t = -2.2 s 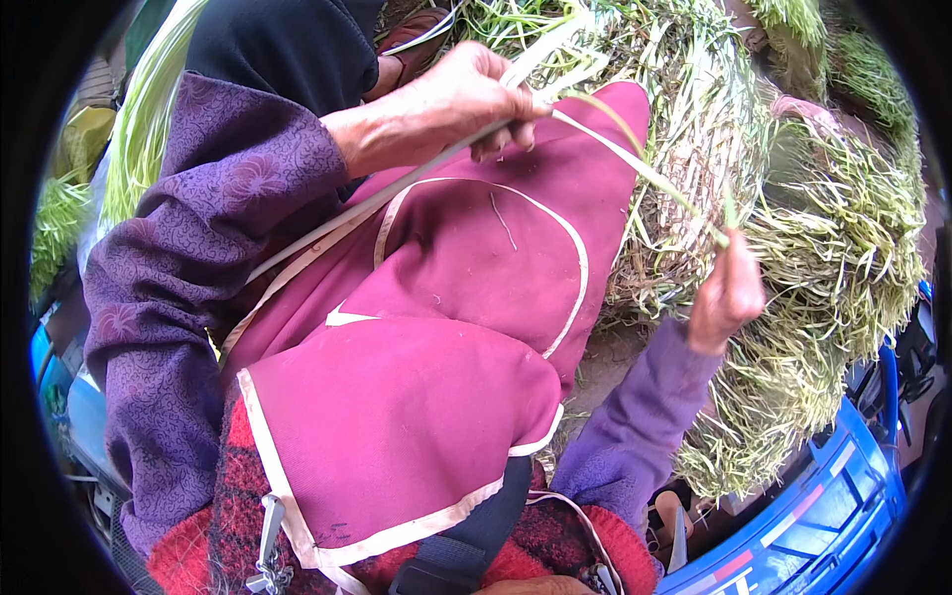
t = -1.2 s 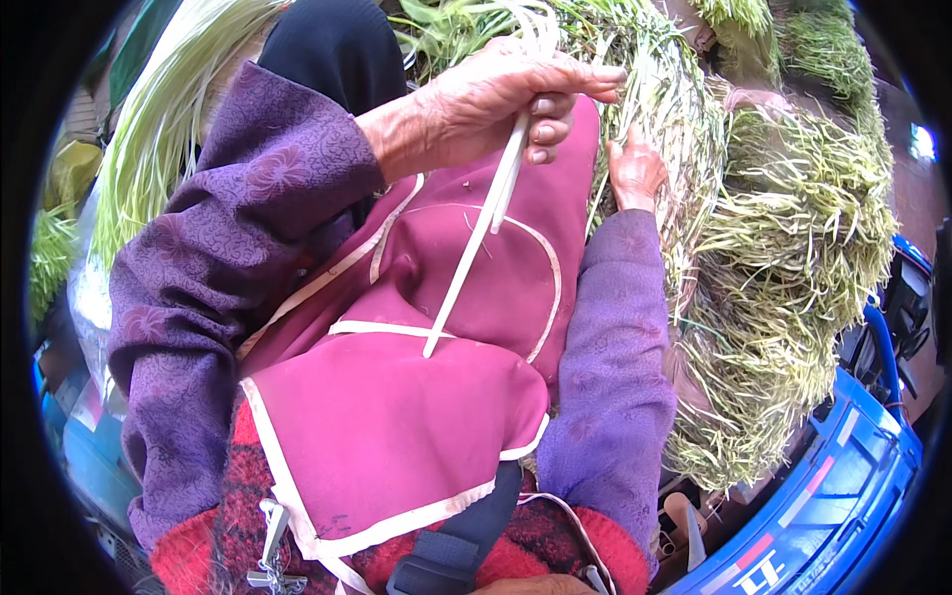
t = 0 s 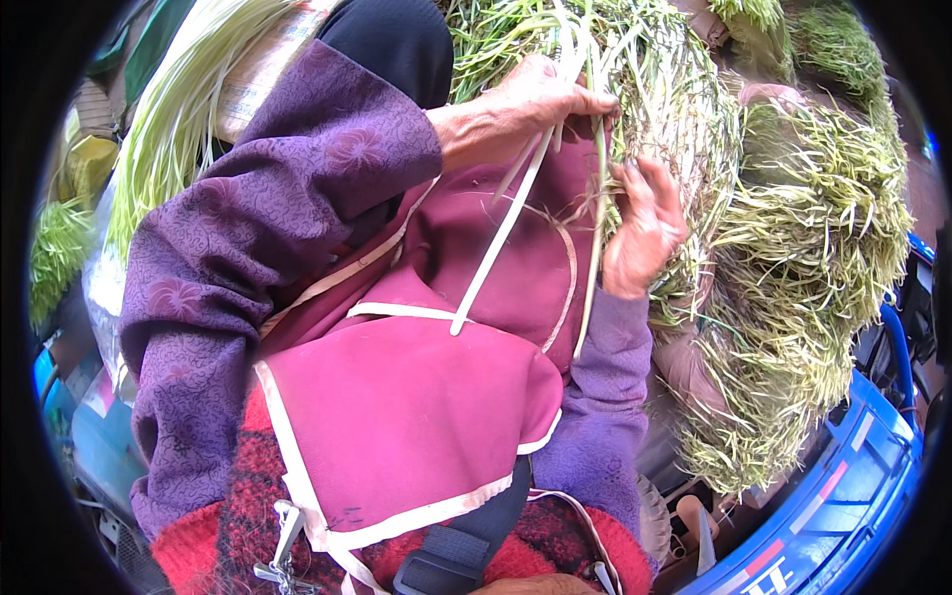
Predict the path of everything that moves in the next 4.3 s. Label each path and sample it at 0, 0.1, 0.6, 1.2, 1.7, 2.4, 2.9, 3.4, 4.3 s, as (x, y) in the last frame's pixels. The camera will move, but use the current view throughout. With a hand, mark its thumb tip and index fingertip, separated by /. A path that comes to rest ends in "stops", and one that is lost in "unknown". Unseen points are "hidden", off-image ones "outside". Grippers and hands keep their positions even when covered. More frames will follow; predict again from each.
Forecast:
bunch of peeled pale chive stalks: (556, 112) (550, 97) (557, 104) (558, 98) (540, 83) (515, 63) (511, 62) (490, 63) (544, 68)
long pale green chive stalk: (601, 149) (601, 131) (623, 140) (596, 127) (594, 120) (573, 110) (582, 113) (557, 118) (565, 72)
left hand: (617, 104)/(609, 114) (613, 80)/(605, 92) (631, 102)/(630, 115) (617, 109)/(598, 113) (606, 64)/(591, 77) (584, 30)/(570, 41) outside/(556, 0) outside (603, 30)/(599, 76)
right hand: (628, 182)/(641, 167) (645, 231)/(655, 219) (600, 206)/(621, 183) (647, 150)/(651, 152) (635, 261)/(652, 243) (566, 387)/(567, 384) (595, 255)/(597, 232) (575, 412)/(575, 405) (569, 92)/(559, 88)

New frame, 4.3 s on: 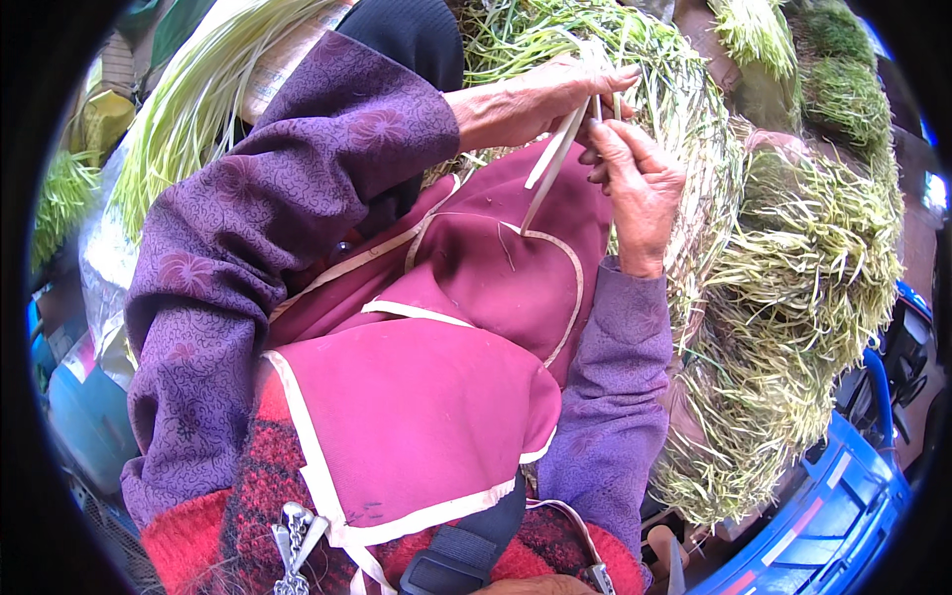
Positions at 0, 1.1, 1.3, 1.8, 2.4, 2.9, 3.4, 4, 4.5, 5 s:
bunch of peeled pale chive stalks: (580, 104) (567, 74) (564, 90) (585, 107) (582, 104) (576, 123) (583, 166) (600, 162) (572, 134) (577, 163)
long pale green chive stalk: (599, 112) (624, 105) (628, 109) hidden hidden hidden hidden hidden hidden hidden
long pale green chive stalk: hidden hidden hidden hidden (691, 132) (719, 197) (639, 209) (626, 189) (631, 178) (623, 205)
left hand: (641, 78)/(627, 118) (603, 25)/(611, 66) (607, 42)/(612, 84) (638, 44)/(640, 80) (659, 67)/(658, 93) (656, 91)/(649, 114) (648, 176)/(633, 182) (640, 189)/(637, 174) (632, 125)/(619, 128) (634, 177)/(629, 171)
right hand: (602, 131)/(593, 126) (615, 163)/(598, 146) (624, 159)/(607, 146) (621, 166)/(617, 155) (691, 152)/(692, 153) (704, 245)/(698, 242) (614, 270)/(618, 268) (646, 166)/(639, 161) (719, 365)/(707, 365) (632, 341)/(645, 336)

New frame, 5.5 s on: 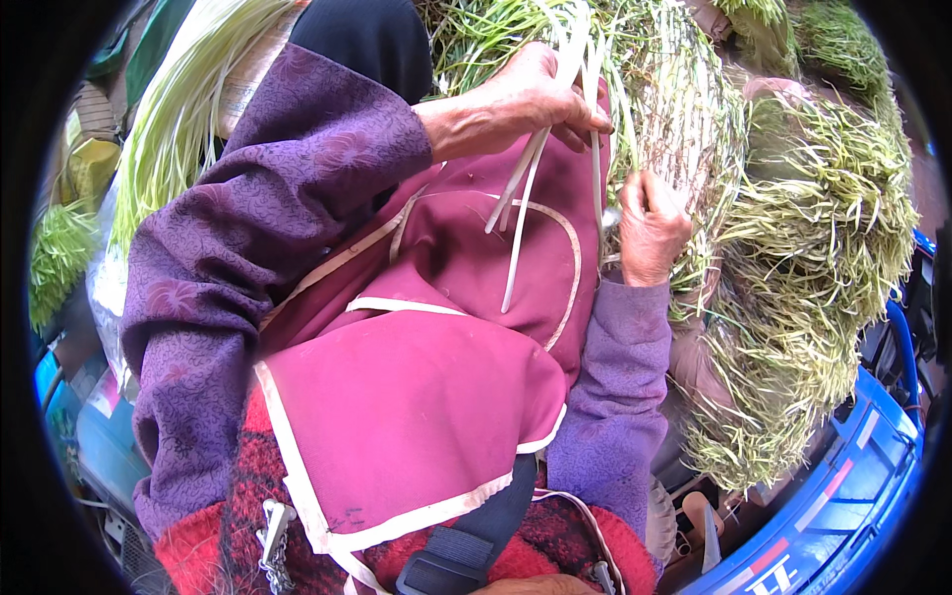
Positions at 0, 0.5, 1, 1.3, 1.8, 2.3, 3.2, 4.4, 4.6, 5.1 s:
bunch of peeled pale chive stalks: (544, 122) (543, 89) (549, 102) (521, 55) (488, 35) (531, 27) (547, 61) (544, 115) (546, 123) (542, 94)
long pale green chive stalk: (597, 161) (614, 136) (589, 130) (598, 107) (568, 94) hidden hidden hidden hidden hidden
long pale green chive stalk: hidden hidden hidden hidden hidden hidden (723, 141) (583, 165) (585, 166) (619, 150)
left hand: (615, 117)/(608, 98) (610, 67)/(610, 60) (625, 69)/(624, 84) outside/(581, 12) outside outside (619, 14)/(616, 43) (602, 120)/(592, 117) (608, 123)/(596, 124) (610, 66)/(605, 74)
right hand: (636, 186)/(636, 193) (609, 217)/(625, 193) (581, 166)/(576, 152) (634, 267)/(634, 247) (658, 398)/(657, 387) (645, 242)/(654, 225) (724, 136)/(714, 124) (599, 156)/(601, 159) (629, 115)/(625, 112) (661, 338)/(656, 337)

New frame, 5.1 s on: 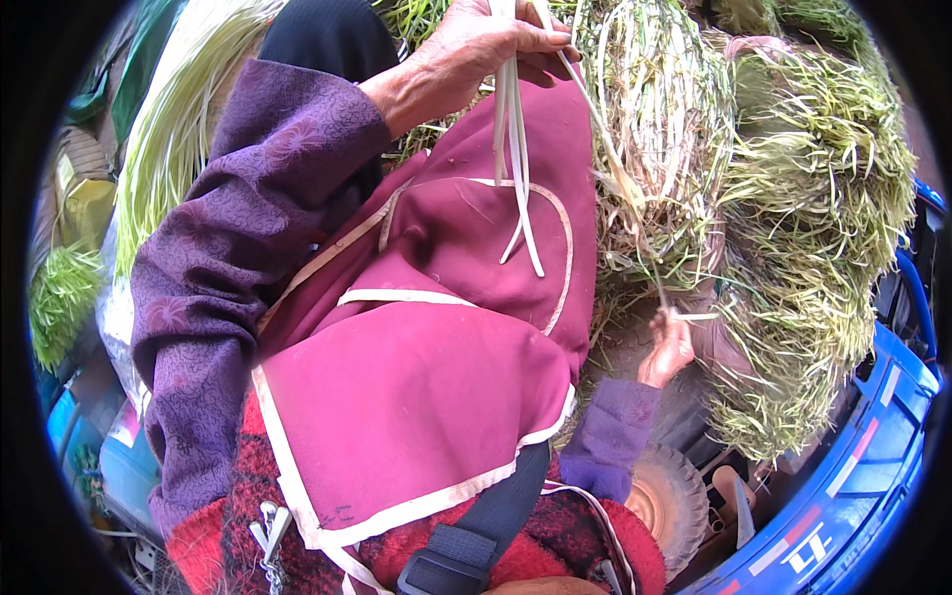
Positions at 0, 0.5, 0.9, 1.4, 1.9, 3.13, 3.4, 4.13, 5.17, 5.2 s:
bunch of peeled pale chive stalks: (507, 71) (492, 58) (460, 37) (449, 28) (484, 51) (525, 47) (512, 78) (514, 98) (501, 47) (500, 49)
long pale green chive stalk: (598, 119) (580, 100) (594, 94) (649, 73) (584, 123) hidden hidden hidden hidden hidden
long pale green chive stalk: hidden hidden hidden hidden hidden (736, 56) (640, 99) (578, 128) (621, 103) (623, 105)
left hand: (569, 33)/(567, 42) (570, 17)/(570, 26) outside outside (535, 2)/(538, 5) outside/(590, 18) (587, 25)/(585, 48) (588, 80)/(581, 74) (549, 3)/(544, 3) (548, 1)/outside
right hand: (670, 308)/(664, 308) (564, 181)/(579, 134) (661, 283)/(662, 268) (681, 311)/(693, 304) (661, 216)/(663, 178) (746, 135)/(747, 133) (646, 193)/(637, 185) (547, 266)/(574, 224) (770, 365)/(767, 352) (771, 367)/(769, 353)

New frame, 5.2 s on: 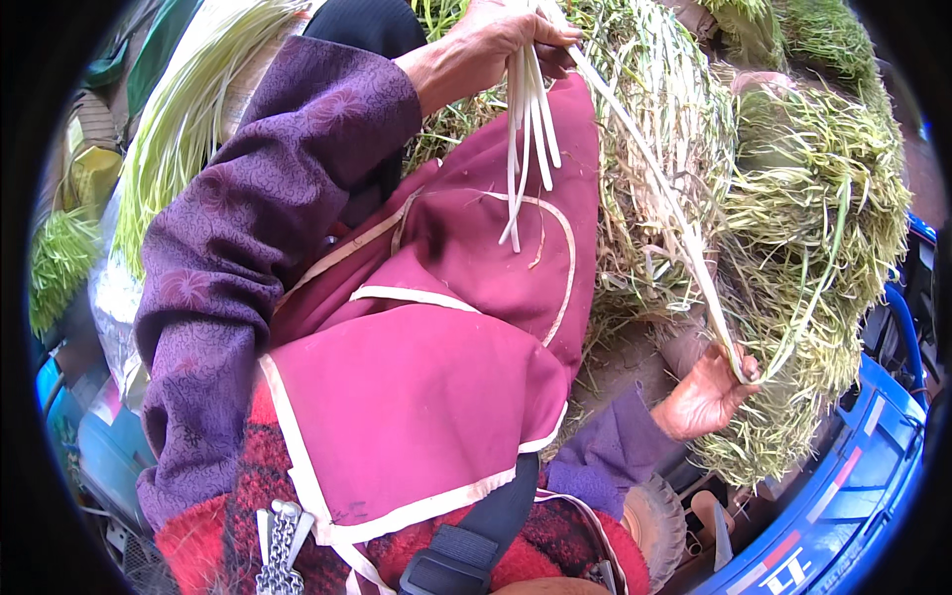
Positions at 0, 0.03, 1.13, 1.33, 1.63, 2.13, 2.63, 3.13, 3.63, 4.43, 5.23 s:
bunch of peeled pale chive stalks: (524, 67) (523, 69) (510, 78) (477, 61) (442, 61) (459, 63) (522, 62) (524, 62) (524, 70) (506, 83) (513, 108)
long pale green chive stalk: (632, 131) (633, 133) (599, 126) (725, 84) (761, 90) (769, 89) (536, 112) hidden hidden hidden hidden
long pale green chive stalk: hidden hidden hidden hidden hidden hidden hidden (666, 97) (706, 133) (630, 136) (562, 136)
left hand: (575, 30)/(569, 28) (573, 27)/(568, 24) (573, 46)/(563, 53) (542, 17)/(531, 22) (496, 7)/(493, 6) (537, 22)/(529, 32) outside/(598, 15) outside/(594, 23) (591, 6)/(591, 29) (576, 49)/(571, 63) (584, 93)/(577, 87)
right hand: (755, 387)/(753, 374) (757, 389)/(755, 376) (605, 195)/(601, 182) (763, 151)/(750, 153) (798, 154)/(789, 146) (792, 170)/(781, 158) (659, 118)/(653, 119) (661, 120)/(665, 124) (729, 180)/(714, 176) (600, 211)/(608, 194) (635, 114)/(639, 95)

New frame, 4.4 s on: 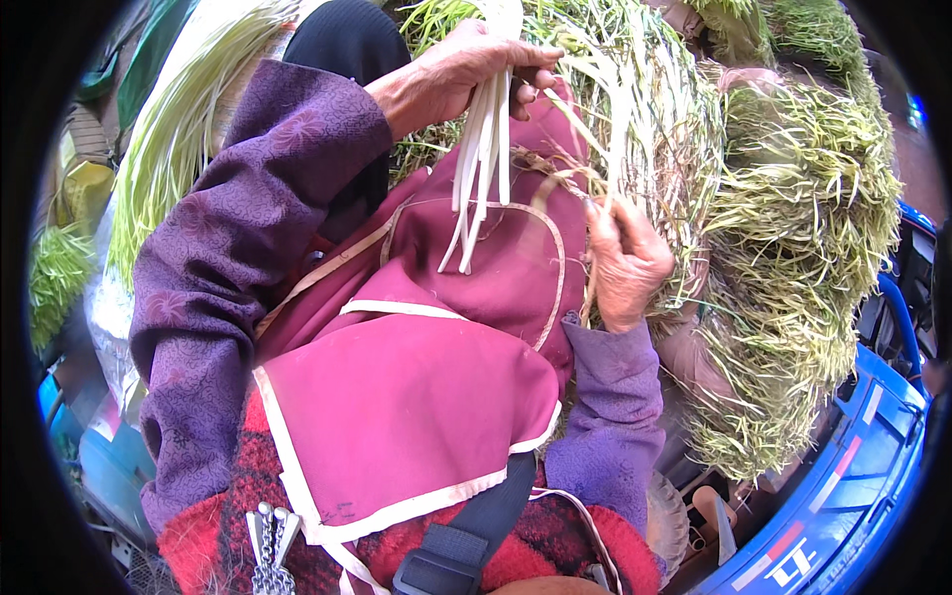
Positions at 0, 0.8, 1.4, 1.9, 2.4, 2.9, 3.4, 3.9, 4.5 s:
bunch of peeled pale chive stalks: (492, 92) (500, 118) (476, 71) (447, 48) (479, 81) (459, 55) (470, 67) (524, 107) (514, 78)
long pale green chive stalk: (617, 141) (550, 144) (576, 111) (543, 99) (549, 163) (582, 85) (581, 137) (553, 128) hidden
left hand: (562, 56)/(556, 70) (570, 100)/(563, 94) (552, 24)/(551, 27) outside (536, 35)/(532, 29) outside (520, 1)/outside (587, 63)/(587, 78) outside/(579, 30)
right hand: (589, 217)/(597, 199) (622, 119)/(625, 99) (656, 224)/(678, 202) (572, 241)/(544, 250) (566, 395)/(558, 386) (558, 420)/(561, 401) (626, 207)/(627, 182) (554, 149)/(547, 138) (672, 161)/(675, 161)

